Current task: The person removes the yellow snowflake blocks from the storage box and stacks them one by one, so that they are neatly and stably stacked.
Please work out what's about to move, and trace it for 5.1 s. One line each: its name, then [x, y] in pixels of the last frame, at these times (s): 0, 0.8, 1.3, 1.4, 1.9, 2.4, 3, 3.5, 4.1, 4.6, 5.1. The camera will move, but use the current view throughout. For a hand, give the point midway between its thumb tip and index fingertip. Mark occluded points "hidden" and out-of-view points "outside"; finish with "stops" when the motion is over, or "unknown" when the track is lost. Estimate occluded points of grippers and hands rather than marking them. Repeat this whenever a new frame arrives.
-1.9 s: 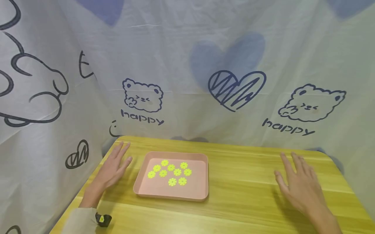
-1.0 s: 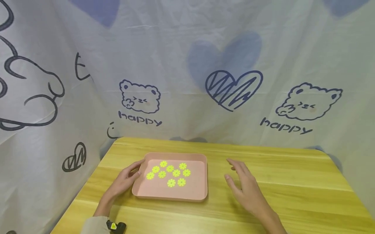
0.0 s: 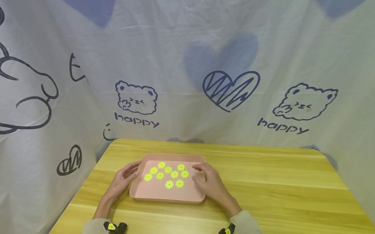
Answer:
yellow snowflake block: [185, 174] [185, 174] [185, 175] [185, 175] [191, 169] [205, 168] [218, 166] [220, 168] [222, 171] [222, 175] [222, 176]
right hand: [191, 169] [185, 170] [184, 172] [184, 171] [190, 164] [204, 164] [216, 164] [218, 165] [219, 168] [219, 172] [219, 174]

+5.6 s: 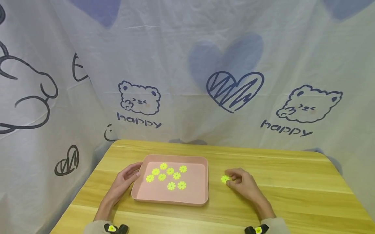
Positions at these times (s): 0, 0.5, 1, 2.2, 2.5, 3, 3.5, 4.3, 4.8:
yellow snowflake block: [182, 185] [182, 185] [182, 185] [182, 185] [182, 184] [187, 177] [198, 175] [220, 174] [229, 172]
right hand: [223, 174] [219, 168] [200, 170] [181, 182] [181, 179] [186, 172] [197, 171] [216, 170] [224, 170]

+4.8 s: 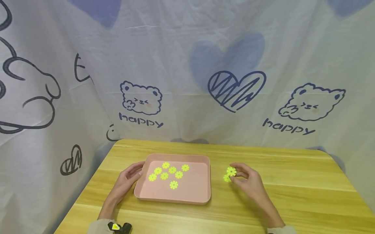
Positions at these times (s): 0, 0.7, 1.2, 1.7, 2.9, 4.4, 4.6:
yellow snowflake block: [231, 172] [232, 174] [229, 176] stops
right hand: [226, 169] [227, 171] [225, 173] [224, 174] [224, 175] [197, 174] [188, 175]

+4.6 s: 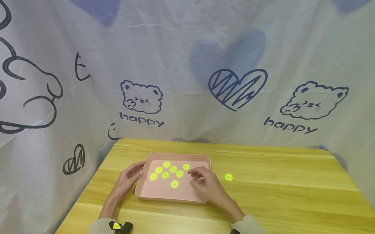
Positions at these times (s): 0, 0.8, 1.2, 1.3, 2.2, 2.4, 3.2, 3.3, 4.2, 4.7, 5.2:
yellow snowflake block: [175, 184] [175, 184] [176, 185] [178, 184] [194, 178] [198, 178] [216, 175] [217, 174] [231, 172] [232, 175] [230, 176]
right hand: [189, 175] [175, 181] [177, 180] [178, 178] [193, 172] [198, 172] [212, 173] [213, 172] [226, 169] [227, 172] [225, 173]

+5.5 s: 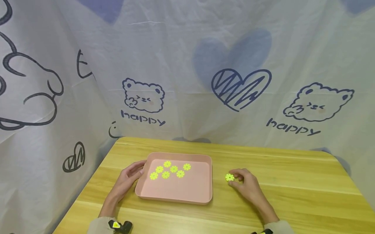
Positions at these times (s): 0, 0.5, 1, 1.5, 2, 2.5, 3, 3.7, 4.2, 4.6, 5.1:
right hand: [226, 174] [225, 175] [225, 175] [226, 175] [226, 175] [226, 175] [227, 173] [202, 166] [187, 163] stops

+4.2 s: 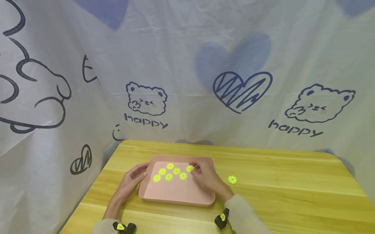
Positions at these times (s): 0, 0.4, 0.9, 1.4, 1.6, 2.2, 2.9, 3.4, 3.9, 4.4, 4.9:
yellow snowflake block: [189, 169] [189, 169] [191, 170] [206, 167] [215, 169] [235, 173] [238, 173] [237, 175] [234, 177] stops
right hand: [190, 165] [189, 165] [191, 164] [204, 163] [214, 165] [231, 170] [233, 170] [233, 173] [229, 174] stops

